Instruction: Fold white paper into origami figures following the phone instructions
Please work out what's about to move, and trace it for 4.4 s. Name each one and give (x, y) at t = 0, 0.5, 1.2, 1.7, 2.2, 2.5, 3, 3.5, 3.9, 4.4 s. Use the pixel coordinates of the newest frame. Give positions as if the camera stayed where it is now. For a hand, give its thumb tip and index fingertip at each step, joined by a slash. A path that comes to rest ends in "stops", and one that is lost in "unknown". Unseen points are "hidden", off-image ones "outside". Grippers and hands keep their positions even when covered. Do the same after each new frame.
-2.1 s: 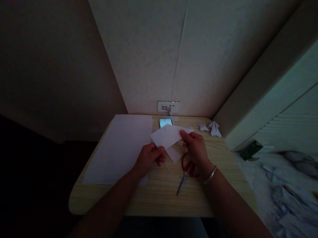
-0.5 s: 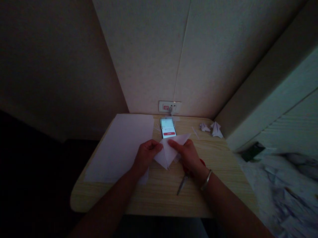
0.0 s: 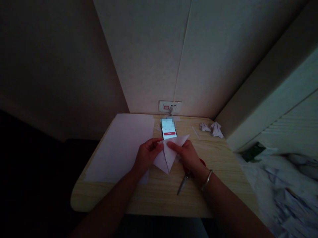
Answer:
folded white origami paper: (168, 155) (166, 156) (168, 155) (167, 154) (167, 153) (168, 154) (169, 155) (163, 148) (161, 144) (157, 143)
left hand: (164, 144)/(163, 142) (163, 144)/(162, 146) (164, 145)/(163, 148) (162, 144)/(161, 146) (162, 144)/(162, 146) (162, 145)/(162, 147) (165, 146)/(165, 148) (157, 140)/(157, 142) (157, 139)/(155, 143) (149, 136)/(150, 141)
right hand: (168, 144)/(168, 145) (170, 142)/(169, 144) (182, 132)/(182, 141) (181, 133)/(177, 133) (178, 135)/(176, 137) (178, 135)/(178, 137) (180, 134)/(181, 131) (165, 148)/(164, 152) (163, 151)/(164, 156) (166, 153)/(164, 152)

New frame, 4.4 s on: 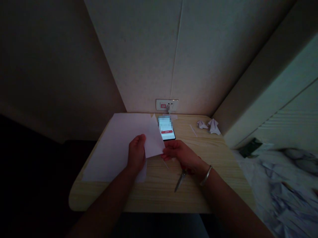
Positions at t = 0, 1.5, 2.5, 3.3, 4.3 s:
folded white origami paper: (154, 141) (159, 149) (158, 142) (162, 148) (168, 153)
left hand: (146, 134)/(147, 140) (154, 139)/(152, 138) (151, 137)/(148, 136) (156, 140)/(157, 135) (161, 145)/(161, 139)
right hand: (162, 151)/(160, 150) (164, 141)/(162, 136) (165, 140)/(165, 140) (166, 141)/(167, 142) (168, 143)/(169, 138)

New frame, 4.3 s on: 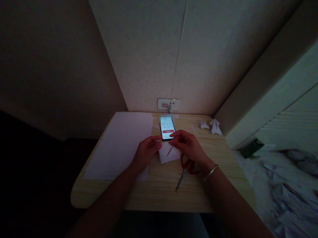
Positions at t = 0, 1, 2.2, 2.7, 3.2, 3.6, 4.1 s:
folded white origami paper: (169, 152) (169, 147) (172, 141) (172, 143) (171, 144) (172, 142) (166, 138)
left hand: (162, 144)/(162, 139) (161, 141)/(159, 143) (168, 152)/(166, 135) (169, 153)/(159, 129) (167, 147)/(167, 149) (169, 152)/(167, 149) (165, 148)/(163, 147)
right hand: (170, 143)/(171, 137) (172, 136)/(171, 138) (178, 131)/(177, 133) (178, 132)/(177, 134) (177, 133)/(176, 135) (179, 132)/(178, 134) (169, 140)/(166, 140)

